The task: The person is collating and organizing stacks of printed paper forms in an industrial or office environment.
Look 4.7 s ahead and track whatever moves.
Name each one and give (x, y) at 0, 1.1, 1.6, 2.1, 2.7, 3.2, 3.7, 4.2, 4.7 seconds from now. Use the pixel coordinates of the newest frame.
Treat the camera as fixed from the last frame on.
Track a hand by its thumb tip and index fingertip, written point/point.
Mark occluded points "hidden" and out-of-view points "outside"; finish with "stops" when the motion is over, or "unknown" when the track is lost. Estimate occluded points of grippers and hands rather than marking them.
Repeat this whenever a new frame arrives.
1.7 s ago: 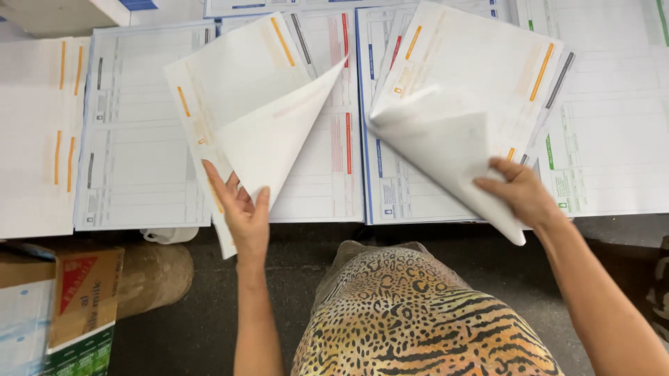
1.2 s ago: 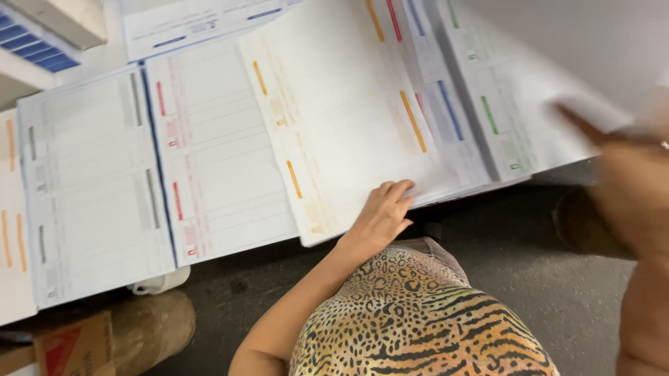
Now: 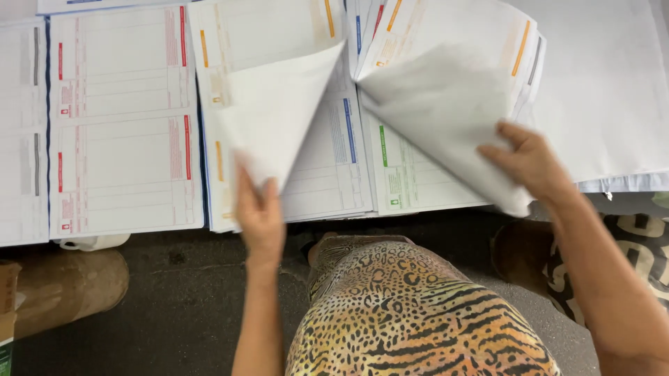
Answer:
set of printed forms with orange-striped top sheet: (267, 104) (368, 140) (444, 52) (432, 22) (434, 58) (483, 72) (608, 89) (591, 67) hidden
set of printed forms with orange-striped top sheet: (455, 94) (432, 59) (442, 40) (431, 15) (434, 52) (483, 72) (608, 89) (591, 67) hidden
left hand: (279, 183)/(261, 156) (418, 182)/(416, 180) (319, 88)/(242, 58) (290, 44)/(278, 22) (272, 65)/(252, 43) (337, 30)/outside (419, 195)/(423, 161) (373, 175)/(378, 160) (220, 223)/(216, 209)
right hand: (485, 149)/(502, 125) (431, 164)/(421, 143) (463, 45)/(436, 16) (598, 106)/(605, 89) (589, 73)/(633, 44) (587, 105)/(598, 86) (614, 179)/(634, 168) (623, 113)/(649, 108) (288, 81)/(274, 73)

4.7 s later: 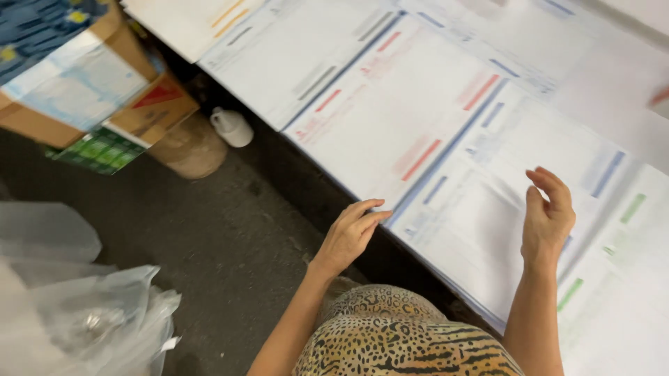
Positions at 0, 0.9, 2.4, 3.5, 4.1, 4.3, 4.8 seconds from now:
set of printed forms with orange-striped top sheet: hidden hidden outside outside (295, 32) (296, 33) (287, 19)
set of printed forms with orange-striped top sheet: (193, 21) (193, 21) outside (321, 23) (389, 100) (401, 122) (409, 136)
left hand: (378, 223)/(388, 212) (244, 165)/(254, 155) (210, 41)/(223, 35) (238, 46)/(249, 46) (263, 100)/(267, 99) (266, 98)/(262, 95) (249, 52)/(238, 10)
right hand: (534, 191)/(533, 177) (252, 63)/(253, 58) outside (338, 74)/(352, 58) (346, 179)/(360, 182) (349, 204)/(361, 206) (361, 215)/(370, 219)

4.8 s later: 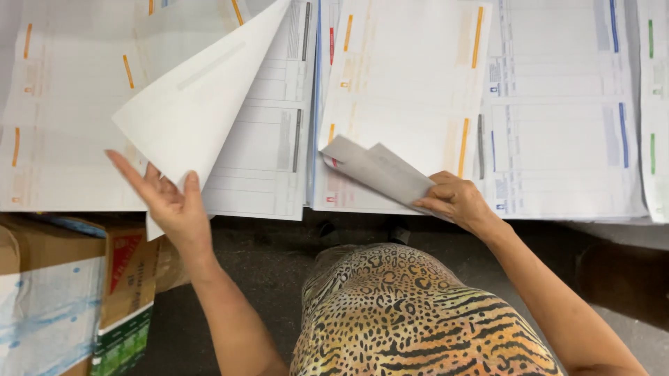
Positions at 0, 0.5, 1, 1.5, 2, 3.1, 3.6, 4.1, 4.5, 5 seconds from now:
set of printed forms with orange-striped top sheet: (199, 104) (349, 126) (345, 134) (334, 129) (441, 139) (555, 125) (607, 154) (650, 220) outside outside
set of printed forms with orange-striped top sheet: (408, 99) outside (576, 116) (570, 123) (572, 110) outside outside outside outside outside
left hand: (195, 171)/(145, 146) (402, 223)/(410, 201) (395, 217)/(381, 214) (357, 196)/(351, 196) (480, 209)/(507, 192) (534, 200)/(517, 177) (633, 232)/outside outside outside (623, 157)/(604, 210)
right hand: (420, 202)/(429, 197) (657, 108)/(640, 94) (555, 235)/(565, 219) (569, 226)/(577, 224) (610, 178)/(607, 168) outside outside outside outside outside

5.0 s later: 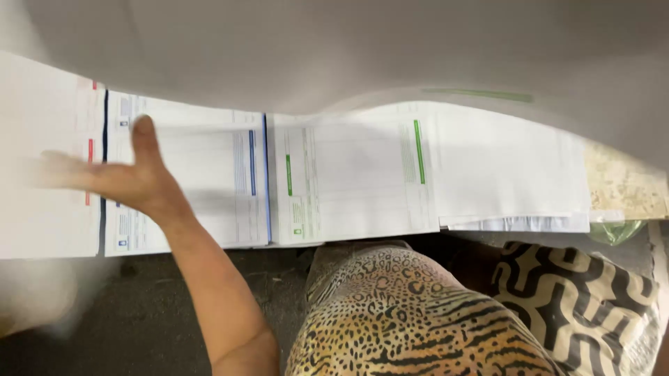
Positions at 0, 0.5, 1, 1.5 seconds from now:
set of printed forms with orange-striped top sheet: (366, 52) (293, 54) (335, 61) (483, 126)
set of printed forms with orange-striped top sheet: (366, 47) (294, 48) (336, 56) (487, 121)
left hand: (151, 134)/(26, 170) (150, 88)/(131, 77) (189, 66)/(138, 20) (361, 104)/(375, 78)
right hand: (417, 87)/(407, 57) (465, 82)/(484, 56) (468, 92)/(474, 80) (518, 179)/(530, 174)

